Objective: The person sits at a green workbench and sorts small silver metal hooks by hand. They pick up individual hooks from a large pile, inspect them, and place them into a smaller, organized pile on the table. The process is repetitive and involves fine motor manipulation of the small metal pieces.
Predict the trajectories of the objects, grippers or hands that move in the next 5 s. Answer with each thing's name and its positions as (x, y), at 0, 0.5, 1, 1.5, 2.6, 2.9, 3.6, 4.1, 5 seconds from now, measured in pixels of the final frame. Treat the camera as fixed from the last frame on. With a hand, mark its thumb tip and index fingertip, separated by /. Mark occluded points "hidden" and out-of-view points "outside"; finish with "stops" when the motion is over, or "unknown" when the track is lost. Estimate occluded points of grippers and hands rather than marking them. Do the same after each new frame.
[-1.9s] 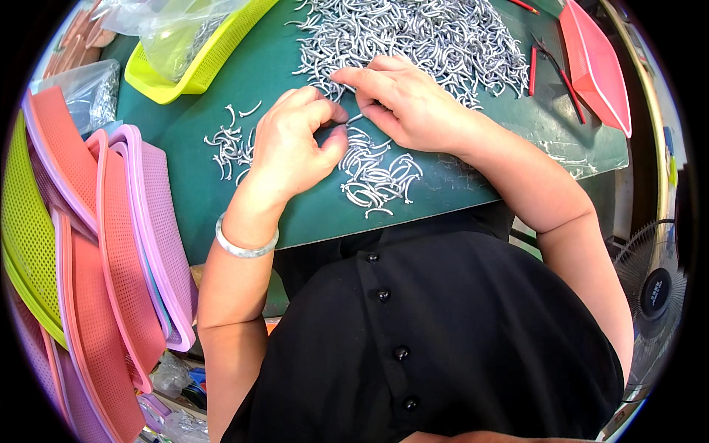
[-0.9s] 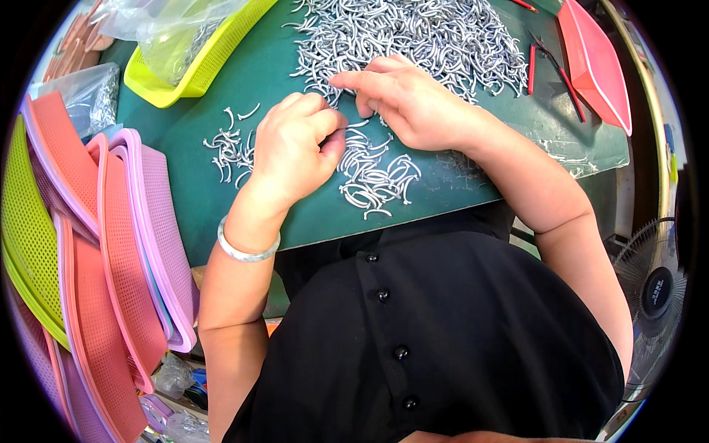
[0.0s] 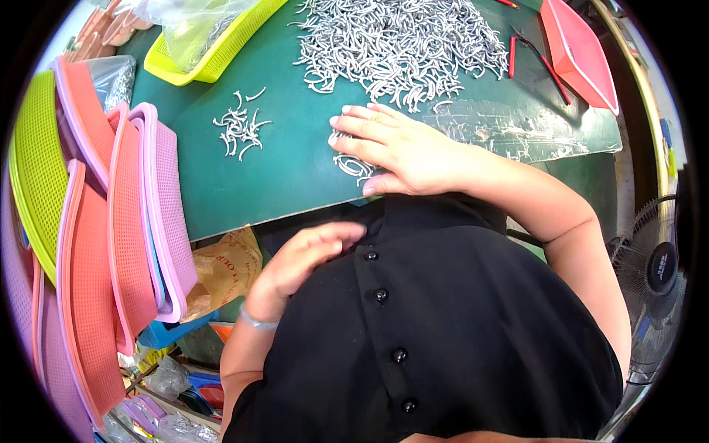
small bunch of silver hooks: (357, 161) (349, 197) (348, 211) (327, 237) hidden hidden hidden hidden hidden
left hand: (336, 238)/(358, 227) (339, 178)/(361, 165) (335, 188)/(355, 181) (308, 211)/(332, 209) outside outside (365, 93)/(363, 77) (365, 116)/(358, 94) (357, 112)/(358, 107)
right hand: (364, 186)/(336, 141) (358, 212)/(329, 183) (363, 209)/(341, 186) (365, 232)/(343, 218) (388, 189)/(368, 168) (411, 86)/(392, 61) (407, 88)/(381, 61) (385, 87)/(360, 63) (396, 91)/(369, 67)

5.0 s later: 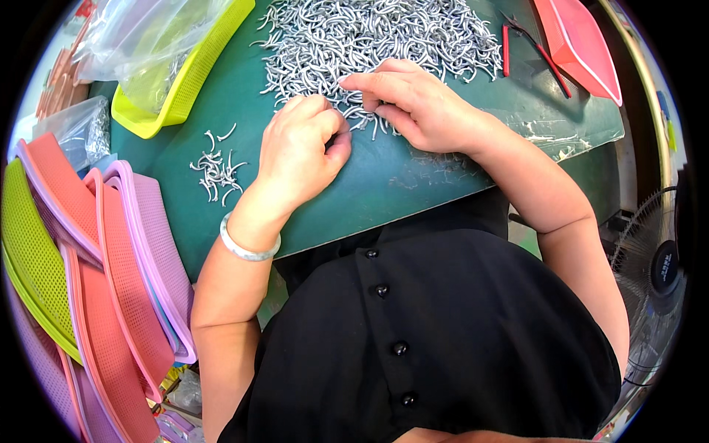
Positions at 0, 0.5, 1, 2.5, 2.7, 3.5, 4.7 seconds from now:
left hand: (338, 136)/(338, 133) (340, 140)/(338, 142) (347, 173)/(339, 169) (345, 146)/(342, 140) (348, 135)/(345, 130) (340, 147)/(342, 143) (348, 158)/(345, 141)
right hand: (377, 109)/(344, 88) (380, 112)/(345, 95) (379, 116)/(344, 96) (387, 111)/(344, 91) (385, 114)/(344, 95) (378, 114)/(340, 92) (382, 123)/(337, 97)

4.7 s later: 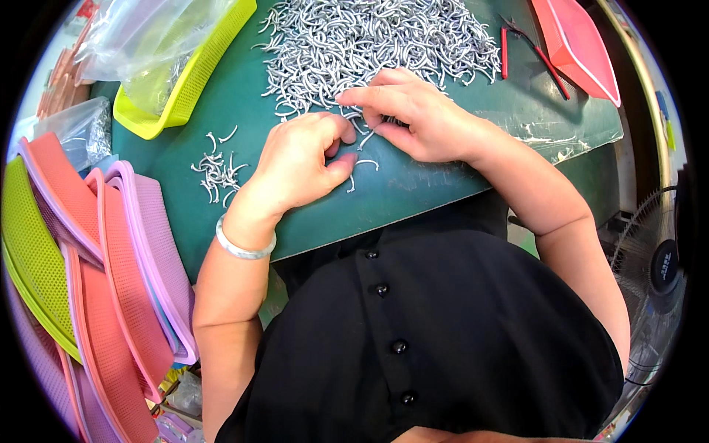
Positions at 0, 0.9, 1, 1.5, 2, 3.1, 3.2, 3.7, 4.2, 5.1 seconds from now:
curved silver metal hook: hidden hidden hidden hidden (361, 142) (365, 163) stops
left hand: (348, 160)/(345, 143) (239, 162)/(231, 158) (283, 152)/(276, 145) (334, 131)/(330, 120) (352, 148)/(353, 134) (323, 138)/(323, 129) (322, 131)/(322, 120) (335, 136)/(332, 129) (335, 145)/(328, 132) (336, 146)/(329, 141)
right hand: (381, 125)/(337, 100) (369, 135)/(332, 108) (368, 133)/(332, 107) (380, 136)/(337, 106) (376, 138)/(333, 112) (369, 120)/(330, 91) (361, 120)/(324, 94) (361, 130)/(324, 111) (371, 130)/(328, 100) (370, 138)/(332, 112)

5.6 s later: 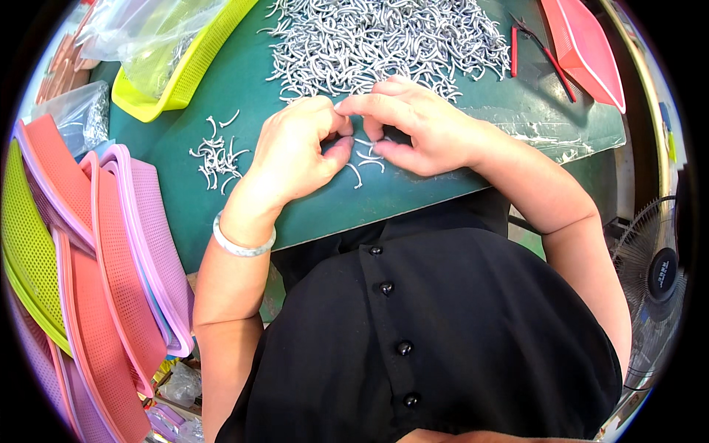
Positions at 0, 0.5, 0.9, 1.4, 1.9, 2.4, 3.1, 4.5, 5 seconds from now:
curved silver metal hook: hidden (352, 120) (360, 123) (360, 123) (362, 125) (363, 141) hidden hidden hidden
left hand: (344, 147)/(342, 136) (339, 126)/(335, 113) (345, 130)/(343, 123) (347, 134)/(344, 127) (346, 134)/(342, 133) (333, 146)/(367, 133) (364, 141)/(361, 122) (353, 146)/(353, 130) (352, 139)/(364, 127)
right hand: (382, 137)/(342, 107) (376, 124)/(338, 93) (384, 123)/(340, 85) (379, 122)/(341, 90) (386, 112)/(346, 84) (412, 100)/(366, 87) (409, 98)/(367, 87) (390, 127)/(353, 107) (398, 100)/(360, 72)

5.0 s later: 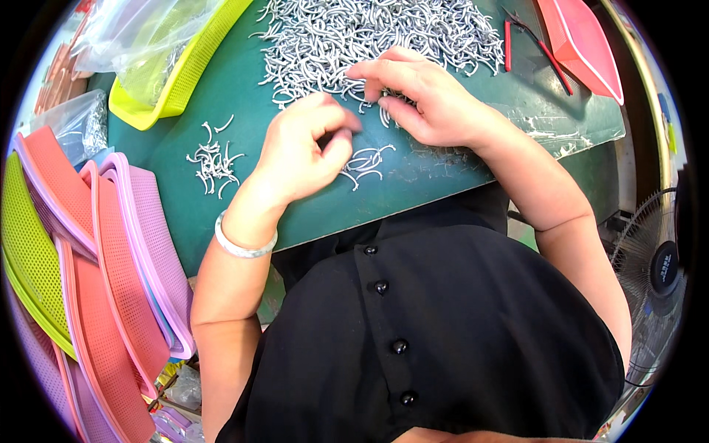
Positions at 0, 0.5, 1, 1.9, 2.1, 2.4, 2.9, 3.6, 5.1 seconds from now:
left hand: (345, 140)/(356, 127) (352, 115)/(350, 109) (343, 127)/(346, 123) (350, 146)/(349, 127) (348, 141)/(348, 130) (343, 138)/(344, 134) (341, 145)/(345, 141) (344, 152)/(347, 148) (356, 135)/(357, 130)
right hand: (390, 99)/(350, 73) (391, 100)/(345, 74) (390, 98)/(347, 75) (371, 116)/(333, 99) (368, 116)/(331, 97) (374, 112)/(336, 91) (392, 103)/(345, 76) (392, 110)/(347, 81) (386, 114)/(343, 88)

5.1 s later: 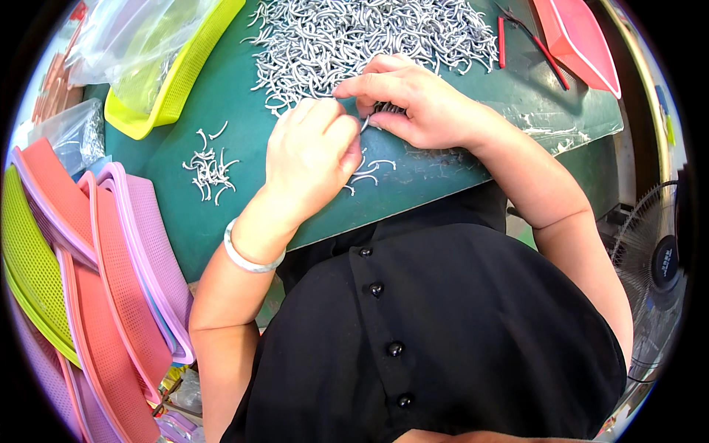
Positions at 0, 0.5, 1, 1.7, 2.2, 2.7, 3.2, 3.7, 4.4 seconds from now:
left hand: (350, 137)/(350, 133) (345, 138)/(343, 133) (345, 152)/(338, 140) (354, 135)/(350, 129) (356, 136)/(347, 122) (348, 136)/(346, 128) (356, 147)/(365, 127) (358, 142)/(358, 124) (347, 141)/(361, 128)
right hand: (379, 115)/(334, 91) (391, 106)/(346, 83) (386, 104)/(343, 85) (377, 115)/(332, 91) (374, 111)/(331, 82) (384, 116)/(333, 90) (393, 117)/(337, 91) (386, 109)/(338, 84) (391, 111)/(345, 89)

